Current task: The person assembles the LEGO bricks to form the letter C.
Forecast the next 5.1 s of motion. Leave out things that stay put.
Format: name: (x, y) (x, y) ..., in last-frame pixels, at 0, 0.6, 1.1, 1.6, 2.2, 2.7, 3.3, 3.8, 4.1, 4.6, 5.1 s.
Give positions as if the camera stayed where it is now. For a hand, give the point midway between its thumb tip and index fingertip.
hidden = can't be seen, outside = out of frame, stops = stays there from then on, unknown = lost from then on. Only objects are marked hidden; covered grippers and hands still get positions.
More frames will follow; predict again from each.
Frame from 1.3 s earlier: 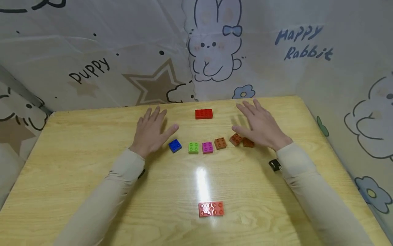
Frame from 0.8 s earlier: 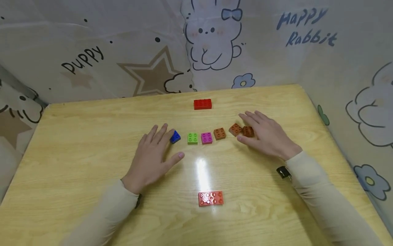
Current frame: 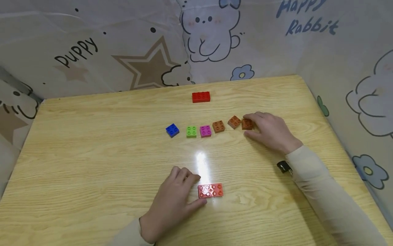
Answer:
brown 2x2 LEGO brick: (247, 124) (249, 125) (248, 135) (239, 155) (232, 172) (223, 186) (222, 187) stops
right hand: (242, 124) (245, 124) (243, 134) (233, 154) (225, 171) (219, 184) (217, 185) stops

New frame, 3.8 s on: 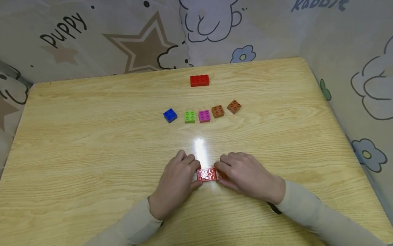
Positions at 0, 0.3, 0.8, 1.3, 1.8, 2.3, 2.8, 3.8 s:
left hand: (201, 176) (201, 176) (200, 176) (201, 176) (188, 154) (174, 131) (171, 119) (172, 114)

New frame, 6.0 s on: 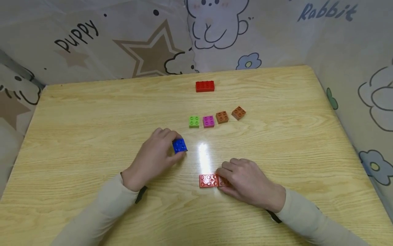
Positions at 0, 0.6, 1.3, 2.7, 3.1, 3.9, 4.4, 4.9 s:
blue 2x2 LEGO brick: (179, 146) (187, 160) (198, 178) stops
left hand: (183, 147) (190, 161) (200, 178) (203, 180) (204, 180) (203, 179) (206, 171) (197, 145)

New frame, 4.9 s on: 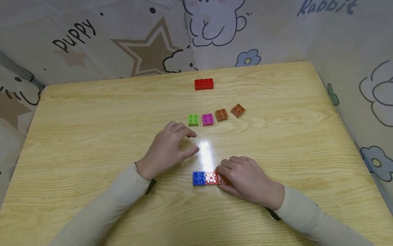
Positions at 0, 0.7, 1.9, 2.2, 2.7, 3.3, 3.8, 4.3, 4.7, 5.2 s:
lime green 2x2 LEGO brick: (193, 120) (193, 120) (193, 119) (193, 120) (195, 125) (197, 137) (199, 145) (199, 156) (199, 166) (198, 174)
left hand: (196, 143) (192, 128) (194, 120) (194, 121) (196, 127) (199, 138) (200, 146) (201, 157) (201, 166) (198, 174)

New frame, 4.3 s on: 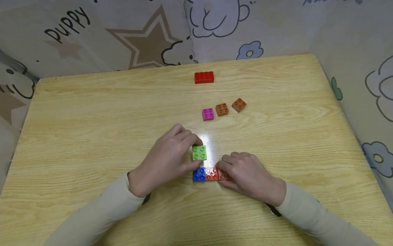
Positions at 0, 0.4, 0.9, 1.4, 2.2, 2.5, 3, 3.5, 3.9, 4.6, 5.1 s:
lime green 2x2 LEGO brick: (199, 152) (200, 162) (198, 171) stops
left hand: (201, 154) (201, 163) (199, 170) (199, 173) stops
right hand: (218, 173) (218, 173) (218, 172) (218, 172) (217, 172) (217, 172) (208, 173) (203, 174) (203, 174) (219, 172) (219, 172)

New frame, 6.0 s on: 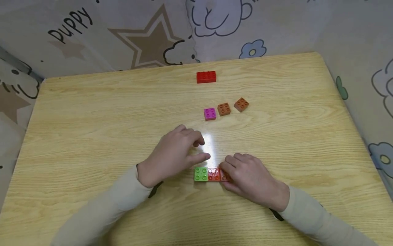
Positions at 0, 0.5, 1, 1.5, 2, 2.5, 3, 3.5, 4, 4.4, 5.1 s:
magenta 2x2 LEGO brick: (210, 113) (210, 113) (210, 113) (209, 113) (205, 121) (200, 136) (199, 159) (200, 171) stops
left hand: (205, 151) (206, 121) (210, 115) (209, 115) (206, 123) (201, 139) (201, 161) (202, 173) stops

